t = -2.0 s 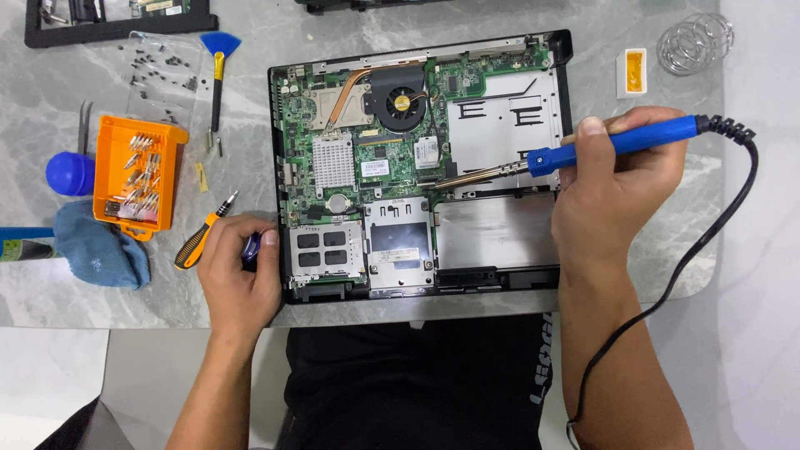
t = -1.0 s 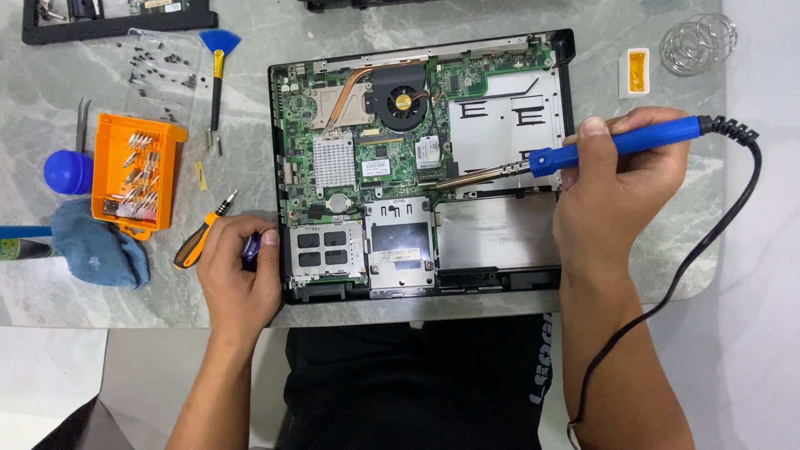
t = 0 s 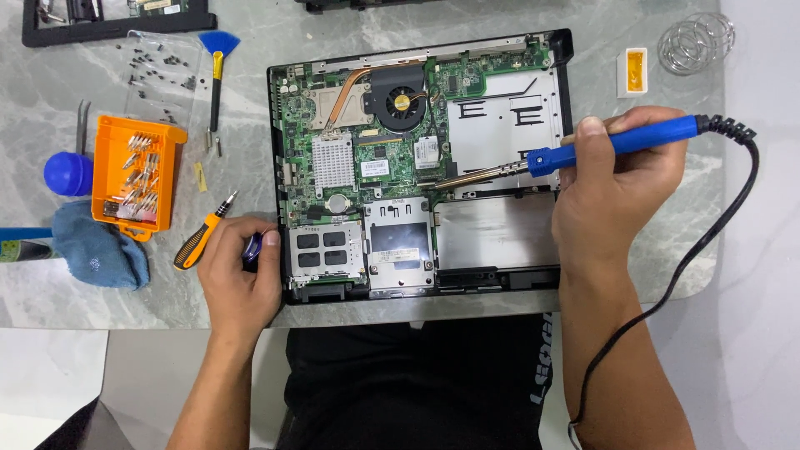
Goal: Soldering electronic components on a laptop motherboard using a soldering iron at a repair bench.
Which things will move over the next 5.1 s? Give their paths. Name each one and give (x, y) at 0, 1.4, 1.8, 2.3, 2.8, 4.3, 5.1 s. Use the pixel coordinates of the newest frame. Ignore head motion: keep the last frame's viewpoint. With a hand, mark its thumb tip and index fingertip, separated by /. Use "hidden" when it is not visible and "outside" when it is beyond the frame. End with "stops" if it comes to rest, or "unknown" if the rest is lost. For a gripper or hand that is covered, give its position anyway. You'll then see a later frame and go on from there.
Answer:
blue soldering iron: (559, 157) (526, 183) (519, 199) (529, 199) (557, 205) (563, 198) (563, 197)
right hand: (595, 117)/(618, 130) (536, 149)/(574, 153) (523, 178)/(563, 181) (533, 181)/(579, 183) (586, 185)/(615, 192) (596, 173)/(621, 185) (594, 174)/(621, 184)

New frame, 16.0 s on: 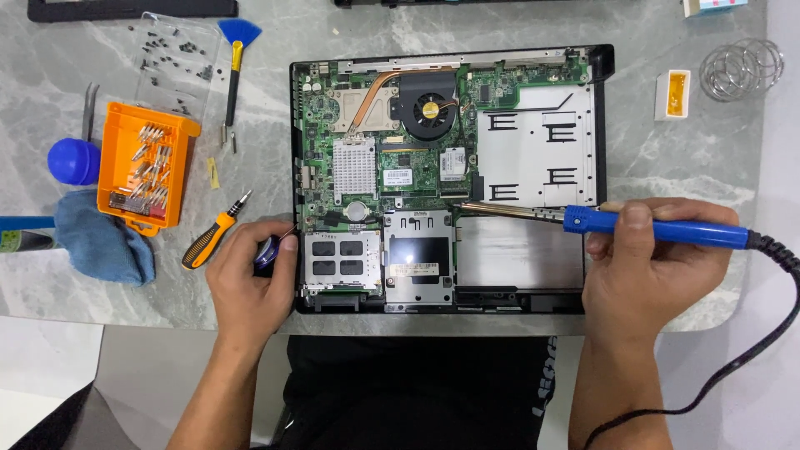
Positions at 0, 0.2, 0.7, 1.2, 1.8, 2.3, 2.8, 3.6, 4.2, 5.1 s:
blue soldering iron: (600, 221) (598, 228) (568, 230) (535, 213) (610, 217) (601, 216) (593, 215) (595, 215) (596, 214) (608, 227)
small blue solder wire spool: (265, 255) (266, 255) (262, 255) (257, 259) (252, 260) (358, 204) hidden hidden hidden hidden
left hand: (289, 237)/(289, 230) (289, 235)/(289, 231) (284, 238)/(284, 231) (277, 243)/(281, 232) (276, 242)/(273, 222) (376, 201)/(371, 206) (388, 173)/(381, 183) (384, 179)/(393, 189) (387, 181)/(393, 193) (390, 184)/(387, 199)
right hand: (639, 203)/(664, 217) (637, 208)/(664, 222) (578, 209)/(633, 220) (546, 183)/(592, 191) (666, 198)/(691, 213) (652, 194)/(662, 214) (642, 190)/(655, 211) (645, 193)/(659, 213) (648, 189)/(670, 211) (663, 208)/(677, 230)

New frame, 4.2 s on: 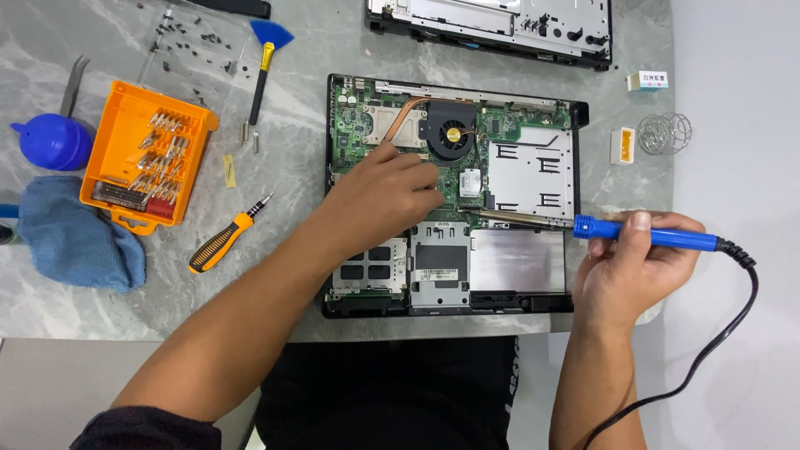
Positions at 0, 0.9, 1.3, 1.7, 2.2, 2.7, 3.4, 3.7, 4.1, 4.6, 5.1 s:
blue soldering iron: (600, 229) (607, 239) (605, 238) (605, 240) (607, 246) (585, 241) (576, 240) stops
right hand: (642, 211)/(655, 228) (650, 225)/(657, 242) (648, 225)/(653, 239) (647, 225)/(652, 239) (649, 230)/(674, 245) (616, 220)/(649, 235) (604, 221)/(637, 237) (604, 220)/(640, 235) (599, 222)/(632, 235) stops

